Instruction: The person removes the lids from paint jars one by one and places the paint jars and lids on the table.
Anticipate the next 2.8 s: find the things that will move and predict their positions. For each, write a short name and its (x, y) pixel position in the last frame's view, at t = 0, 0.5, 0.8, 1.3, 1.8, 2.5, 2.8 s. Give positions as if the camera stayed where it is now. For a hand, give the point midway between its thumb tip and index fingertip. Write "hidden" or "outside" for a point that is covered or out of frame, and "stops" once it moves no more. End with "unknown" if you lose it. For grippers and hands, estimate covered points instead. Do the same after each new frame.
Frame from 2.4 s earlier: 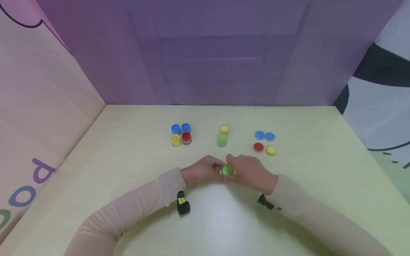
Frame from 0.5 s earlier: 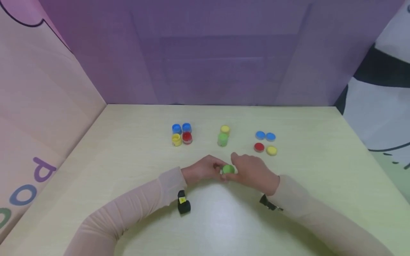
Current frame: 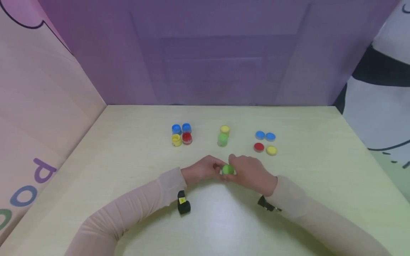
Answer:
green paint jar: (226, 174) (226, 173) (226, 172) (226, 171) (214, 163) (195, 151) (190, 150)
green jar lid: (228, 169) (228, 168) (231, 167) (243, 160) (256, 158) (260, 160) (260, 160)
left hand: (230, 175) (230, 175) (231, 175) (230, 173) (217, 165) (199, 151) (194, 150)
right hand: (229, 174) (230, 172) (232, 169) (245, 162) (257, 159) (261, 160) (261, 160)

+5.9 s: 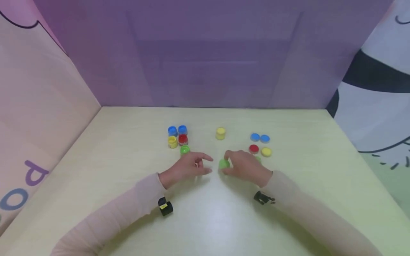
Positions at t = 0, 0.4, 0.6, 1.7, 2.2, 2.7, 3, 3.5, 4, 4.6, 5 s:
left hand: (213, 165) (220, 169) (223, 171) (228, 173) stops

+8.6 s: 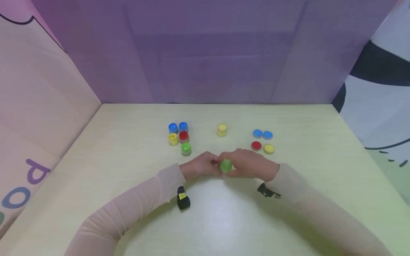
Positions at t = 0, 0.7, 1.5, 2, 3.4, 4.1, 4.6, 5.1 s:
green jar lid: (226, 165) (226, 164) (226, 165) (226, 164) (226, 164) (227, 162) (237, 162) (250, 159)
right hand: (224, 169) (228, 168) (227, 167) (229, 169) (227, 169) (229, 166) (238, 164) (252, 161)

